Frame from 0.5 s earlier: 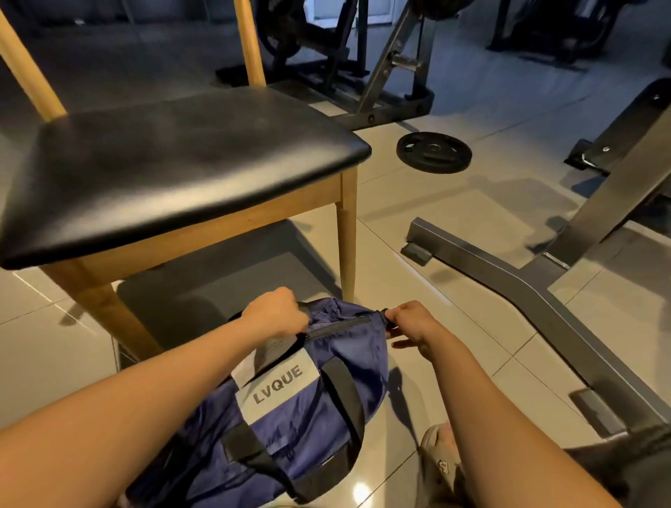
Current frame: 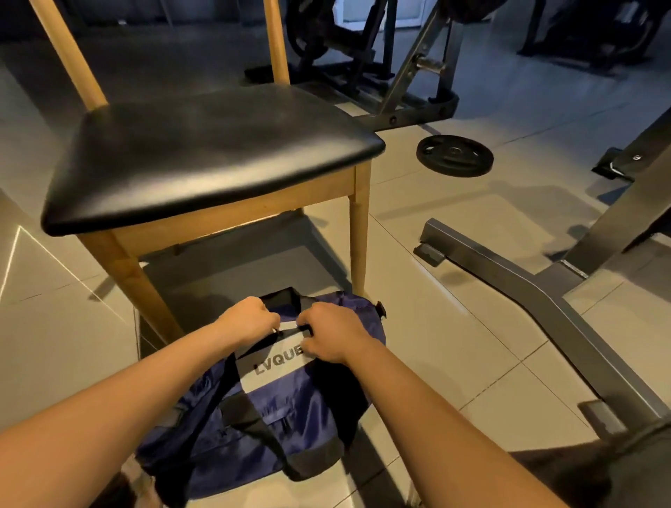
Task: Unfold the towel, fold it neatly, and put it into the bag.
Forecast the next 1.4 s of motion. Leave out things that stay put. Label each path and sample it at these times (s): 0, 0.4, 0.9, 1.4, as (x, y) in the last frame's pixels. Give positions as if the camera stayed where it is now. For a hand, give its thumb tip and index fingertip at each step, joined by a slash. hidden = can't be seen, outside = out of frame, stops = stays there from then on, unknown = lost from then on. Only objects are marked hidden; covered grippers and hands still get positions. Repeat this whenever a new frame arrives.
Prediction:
navy blue duffel bag: (273, 398) (274, 392) (268, 400) (275, 411)
left hand: (275, 323)/(264, 331) (229, 328)/(219, 347) (140, 384)/(121, 403) (151, 395)/(139, 412)
right hand: (307, 337)/(304, 331) (316, 323)/(313, 326) (309, 326)/(310, 332) (324, 335)/(327, 343)

